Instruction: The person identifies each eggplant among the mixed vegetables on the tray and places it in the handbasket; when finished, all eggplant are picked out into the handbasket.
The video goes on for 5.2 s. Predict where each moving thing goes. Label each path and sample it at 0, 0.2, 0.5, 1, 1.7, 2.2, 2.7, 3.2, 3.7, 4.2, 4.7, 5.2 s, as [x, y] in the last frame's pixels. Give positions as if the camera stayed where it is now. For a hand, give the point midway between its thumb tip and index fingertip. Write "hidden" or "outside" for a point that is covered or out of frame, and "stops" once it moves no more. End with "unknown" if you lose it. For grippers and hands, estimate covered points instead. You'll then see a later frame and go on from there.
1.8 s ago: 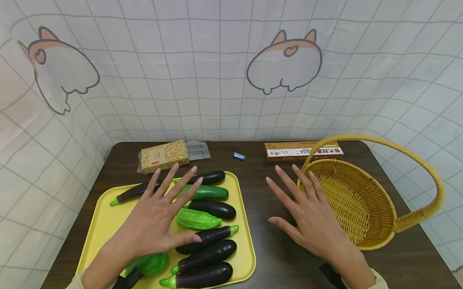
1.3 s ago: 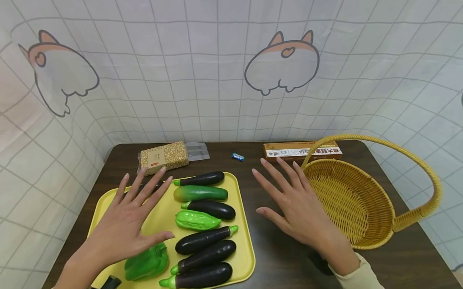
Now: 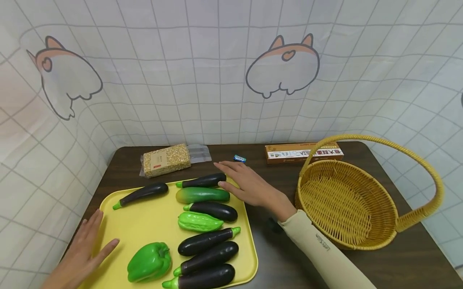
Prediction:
dark purple eggplant: [203, 181] [203, 181] [203, 181] [203, 181] [202, 183] [203, 182] [203, 179] [211, 180] [228, 177] [262, 174] [294, 173] [318, 174]
right hand: [218, 173] [217, 172] [214, 173] [206, 175] [204, 181] [206, 180] [207, 177] [214, 178] [233, 176] [265, 174] [295, 174] [320, 177]

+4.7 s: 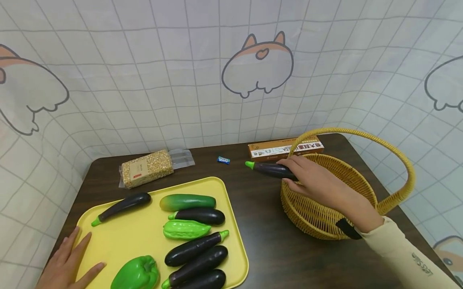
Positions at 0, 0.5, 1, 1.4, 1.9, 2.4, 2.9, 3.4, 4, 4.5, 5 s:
dark purple eggplant: [276, 170] [300, 169] [322, 173] [327, 172] [325, 173] [323, 178] [318, 181] [321, 184] stops
right hand: [278, 171] [302, 172] [323, 174] [327, 174] [324, 175] [324, 179] [323, 180] [318, 169] [302, 170] [275, 175] [247, 186]

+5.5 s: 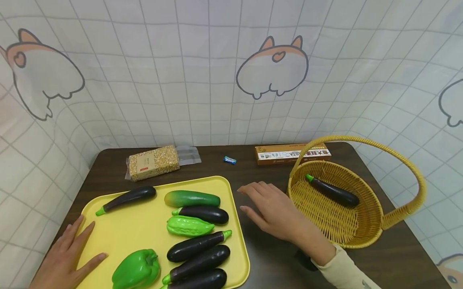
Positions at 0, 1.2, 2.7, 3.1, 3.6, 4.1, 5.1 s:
dark purple eggplant: [203, 213] [203, 213] [211, 209] [213, 208] [219, 206] [238, 199] [291, 186]
right hand: [238, 197] [213, 205] [219, 207] [222, 205] [225, 203] [243, 199] [292, 188]

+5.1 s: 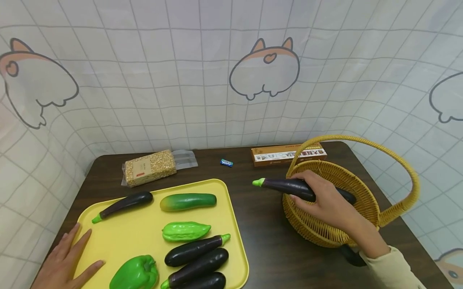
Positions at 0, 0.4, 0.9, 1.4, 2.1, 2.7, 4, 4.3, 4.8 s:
dark purple eggplant: [287, 186] [306, 183] [319, 183] [322, 183] [321, 190] [322, 200] stops
right hand: [288, 188] [306, 184] [321, 185] [322, 184] [320, 193] [321, 188] [240, 184] [216, 184] [178, 187]

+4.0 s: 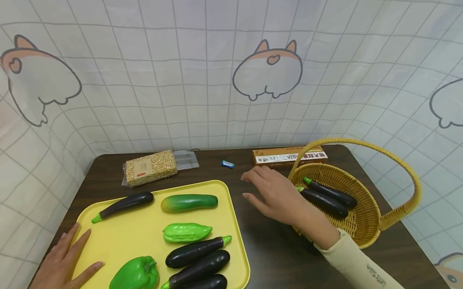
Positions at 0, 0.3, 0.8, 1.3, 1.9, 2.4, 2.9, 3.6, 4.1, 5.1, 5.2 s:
dark purple eggplant: [125, 204] [125, 204] [125, 204] [125, 204] [125, 204] [124, 208] [127, 214] [123, 206] [139, 202] [184, 195] [191, 194]
right hand: [242, 185] [218, 184] [179, 188] [147, 193] [131, 202] [128, 206] [135, 210] [134, 203] [146, 201] [187, 196] [195, 195]

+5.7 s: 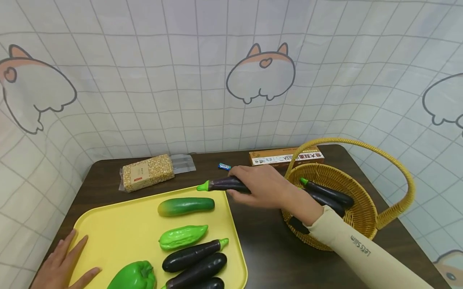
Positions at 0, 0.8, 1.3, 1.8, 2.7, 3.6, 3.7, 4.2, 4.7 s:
dark purple eggplant: [230, 184] [276, 171] [298, 176] [312, 182] [310, 196] [313, 218] stops
right hand: [230, 184] [273, 172] [297, 179] [310, 183] [308, 196] [304, 197] [302, 196] [282, 193] [242, 202]

